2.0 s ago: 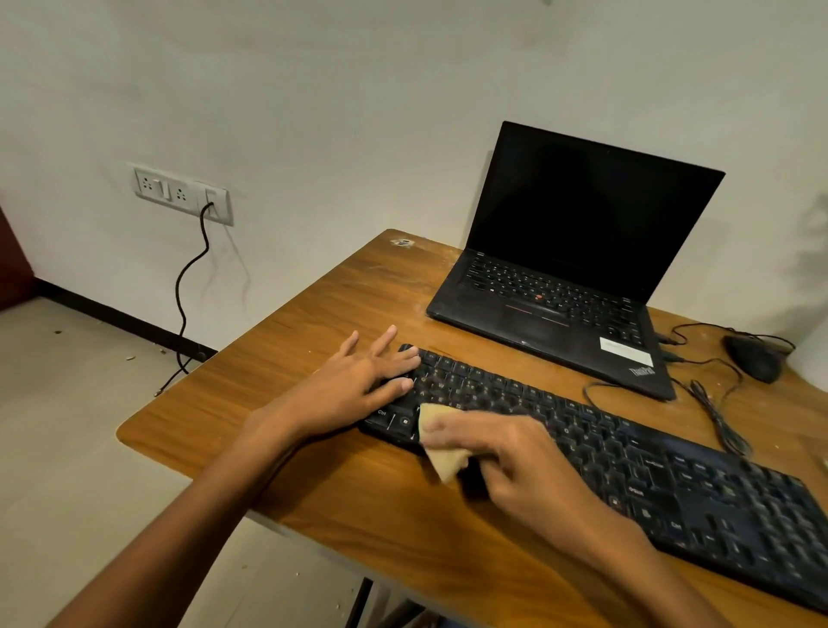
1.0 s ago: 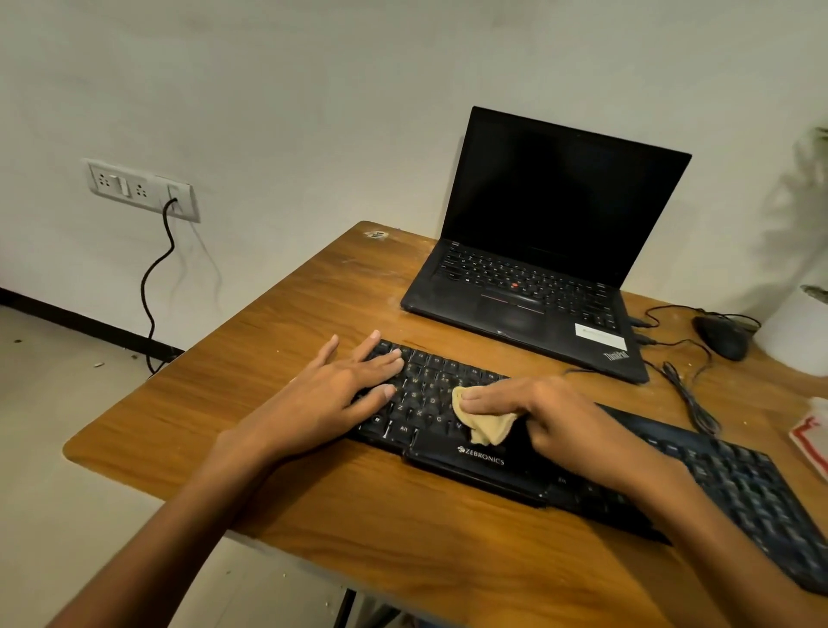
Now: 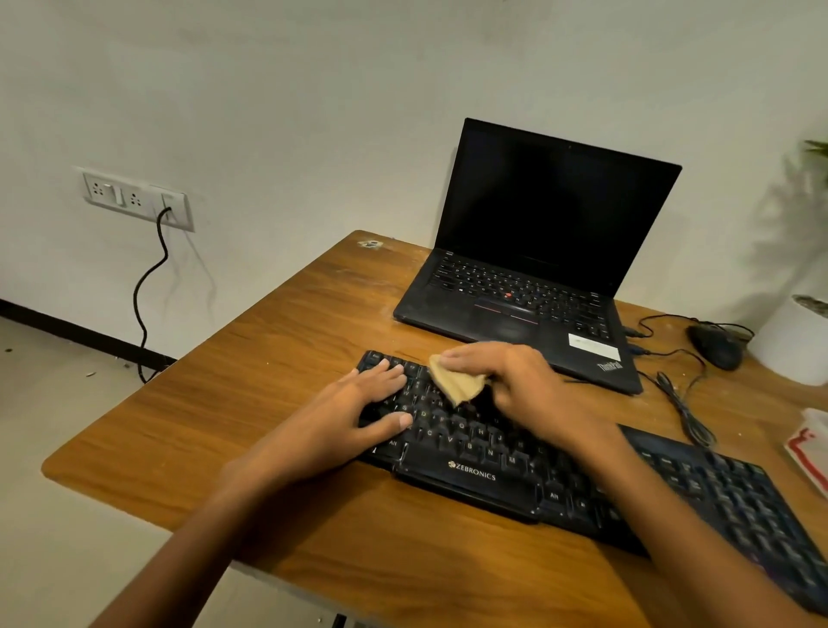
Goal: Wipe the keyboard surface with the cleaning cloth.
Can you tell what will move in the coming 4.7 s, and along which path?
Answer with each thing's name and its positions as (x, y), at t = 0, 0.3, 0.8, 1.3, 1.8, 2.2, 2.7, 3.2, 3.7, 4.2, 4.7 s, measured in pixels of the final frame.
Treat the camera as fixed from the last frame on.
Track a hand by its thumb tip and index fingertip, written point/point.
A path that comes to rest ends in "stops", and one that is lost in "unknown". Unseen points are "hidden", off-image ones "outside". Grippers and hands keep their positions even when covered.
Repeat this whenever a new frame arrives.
beige cleaning cloth: (455, 381) (448, 367) (436, 364) (439, 387) (452, 440) (460, 410) (517, 403) (529, 443) (510, 435) (457, 450) (445, 480)
left hand: (419, 409)/(422, 353) (419, 411)/(418, 353) (419, 415)/(414, 358) (421, 412)/(416, 360) (416, 411)/(414, 361) (414, 412)/(413, 362) (414, 413)/(413, 363) (430, 405)/(446, 373) stops
right hand: (488, 380)/(440, 357) (470, 365)/(427, 342) (456, 363)/(415, 340) (468, 384)/(419, 364) (480, 435)/(428, 414) (478, 414)/(438, 392) (528, 400)/(498, 379) (541, 435)/(502, 420) (538, 423)/(476, 413) (500, 450)/(439, 416) (464, 502)/(408, 477)

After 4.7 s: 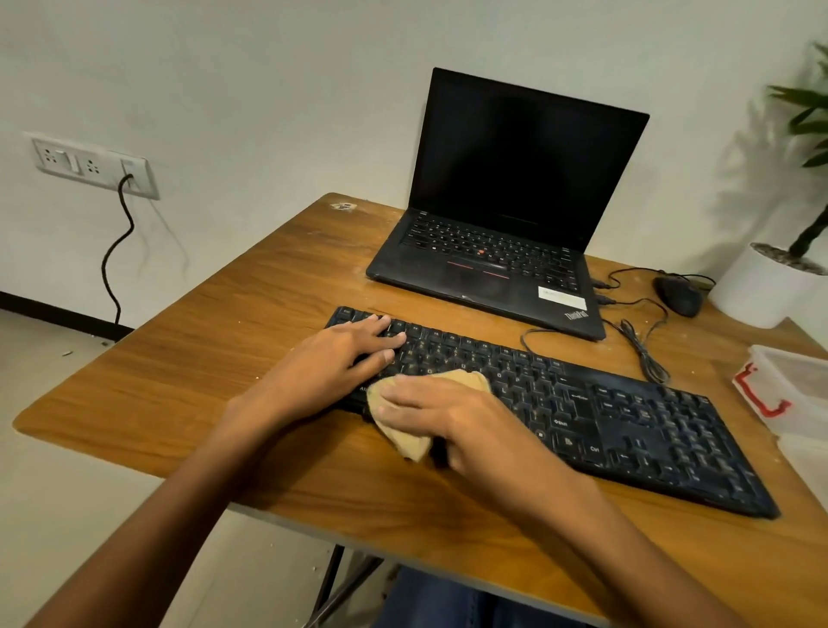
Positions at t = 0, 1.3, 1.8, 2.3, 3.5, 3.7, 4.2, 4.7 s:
beige cleaning cloth: (411, 417) (438, 430) (465, 419) (459, 431) (488, 394) (533, 383) (499, 377) (472, 370)
left hand: (396, 350)/(413, 326) (395, 353)/(415, 328) (447, 369)/(458, 338) stops
right hand: (430, 436)/(376, 415) (454, 434)/(405, 409) (485, 437)/(441, 391) (478, 451)/(442, 414) (514, 399)/(466, 377) (539, 370)/(506, 362) (515, 377)/(477, 354) (480, 375)/(451, 355)

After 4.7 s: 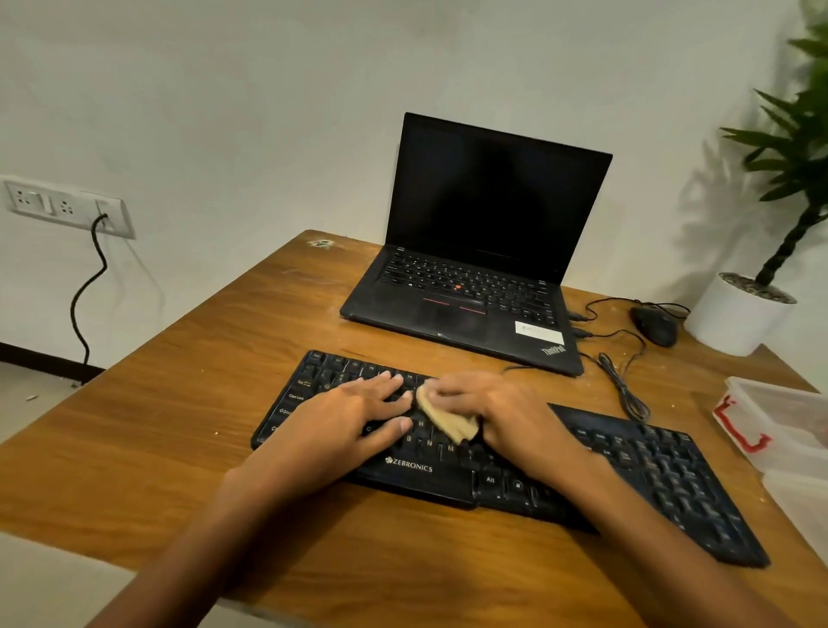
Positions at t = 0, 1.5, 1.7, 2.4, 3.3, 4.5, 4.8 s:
beige cleaning cloth: (446, 416) (528, 411) (461, 410) (490, 459) (571, 487) (517, 472) (529, 432)
left hand: (412, 418)/(425, 383) (413, 416)/(422, 382) (430, 414)/(439, 369) (432, 415)/(437, 369) (467, 429)/(479, 388) (479, 427)/(490, 384) (479, 425)/(490, 385)
right hand: (455, 420)/(423, 401) (542, 399)/(501, 392) (498, 404)/(443, 375) (527, 456)/(463, 429) (584, 487)/(533, 463) (545, 473)/(488, 431) (558, 438)/(503, 407)

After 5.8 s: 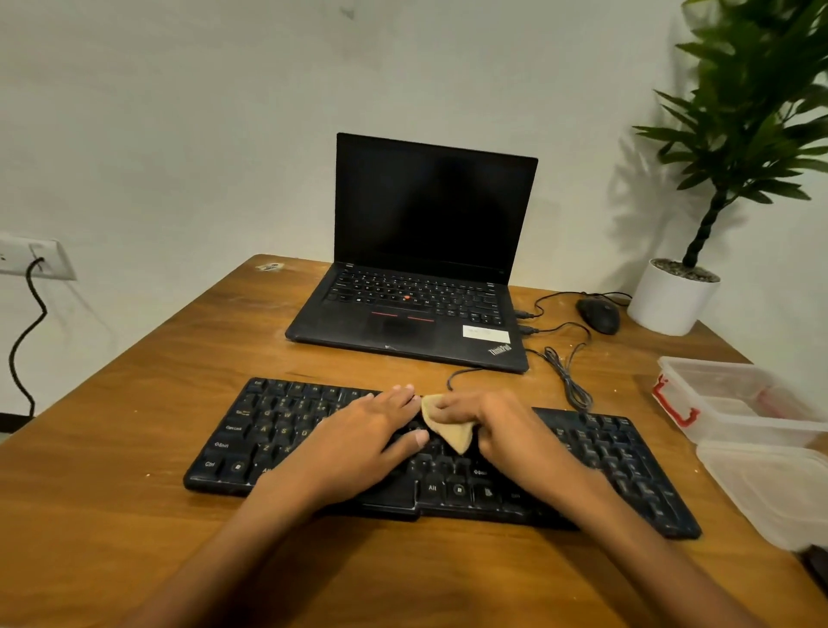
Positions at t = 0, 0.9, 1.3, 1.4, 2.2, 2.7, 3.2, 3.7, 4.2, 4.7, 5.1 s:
beige cleaning cloth: (449, 425) (444, 404) (478, 395) (445, 409) (502, 480) (498, 481) (549, 521) (577, 514) (576, 491) (540, 489) (573, 477)
left hand: (433, 428)/(435, 381) (432, 429)/(432, 380) (432, 428)/(431, 380) (433, 429)/(431, 381) (451, 430)/(456, 388) (451, 434)/(457, 391) (450, 430)/(457, 389) (487, 449)/(498, 407) stops
right hand: (464, 425)/(425, 413) (473, 404)/(427, 382) (507, 398)/(464, 372) (476, 412)/(428, 392) (531, 470)/(475, 460) (532, 485)/(474, 447) (577, 528)/(517, 479) (580, 546)/(546, 497) (591, 534)/(555, 486) (563, 473)/(513, 443) (579, 464)/(541, 440)

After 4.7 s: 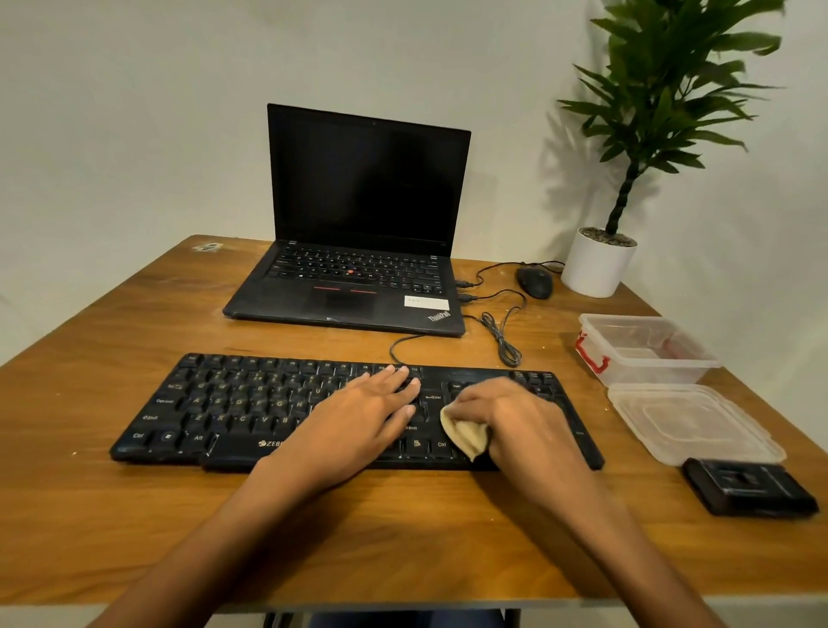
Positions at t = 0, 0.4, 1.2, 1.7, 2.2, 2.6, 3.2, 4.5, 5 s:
beige cleaning cloth: (464, 431) (494, 418) (493, 457) (486, 418) (465, 388) (489, 375) (476, 388) (509, 393) (510, 393)
left hand: (418, 401)/(430, 365) (418, 402)/(430, 366) (448, 403)/(449, 364) (448, 402)/(449, 362) (445, 399)/(449, 364) (444, 397)/(446, 363) (444, 397)/(445, 361) (444, 395)/(446, 362) (485, 400)/(487, 355)
right hand: (484, 415)/(441, 393) (499, 406)/(467, 389) (525, 446)/(460, 426) (510, 411)/(454, 391) (482, 386)/(446, 365) (501, 370)/(469, 357) (486, 381)/(455, 376) (514, 391)/(483, 368) (537, 394)/(492, 359)

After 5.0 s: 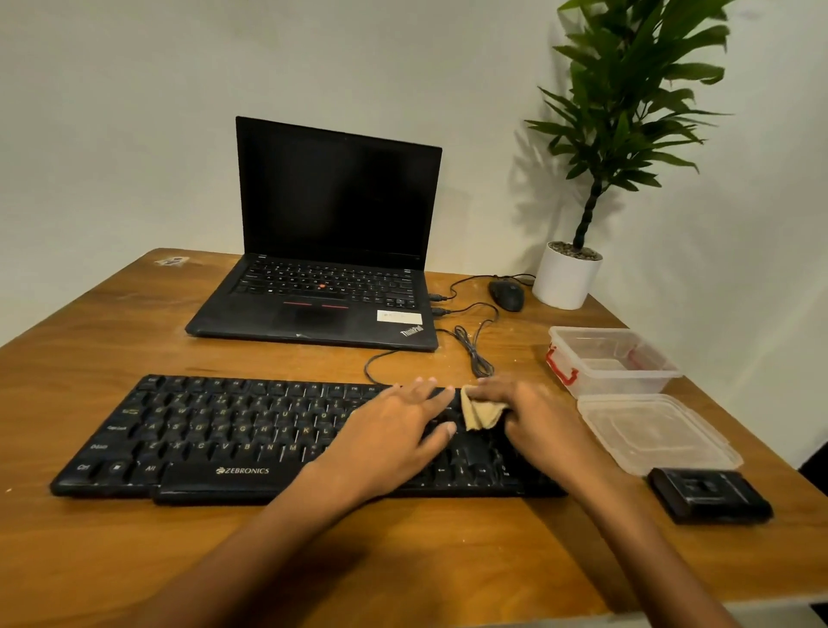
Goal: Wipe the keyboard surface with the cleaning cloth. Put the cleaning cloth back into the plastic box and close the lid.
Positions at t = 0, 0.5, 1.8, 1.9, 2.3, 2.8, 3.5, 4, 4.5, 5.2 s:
beige cleaning cloth: (481, 409) (499, 435) (568, 462) (521, 444) (567, 447) (524, 414) (513, 405) (486, 394) (505, 377) (338, 409)
left hand: (456, 418)/(458, 372) (459, 420)/(463, 381) (475, 431)/(475, 385) (477, 429)/(476, 385) (476, 422)/(474, 378) (472, 415)/(471, 376) (469, 413)/(470, 375) (470, 413)/(469, 377) (460, 399)/(463, 359) (345, 378)/(362, 369)
right hand: (508, 410)/(463, 375) (527, 439)/(472, 408) (577, 463)/(547, 426) (531, 443)/(500, 410) (578, 448)/(542, 413) (527, 412)/(501, 382) (524, 402)/(503, 377) (499, 395)/(478, 369) (494, 354)/(495, 337) (335, 362)/(333, 375)

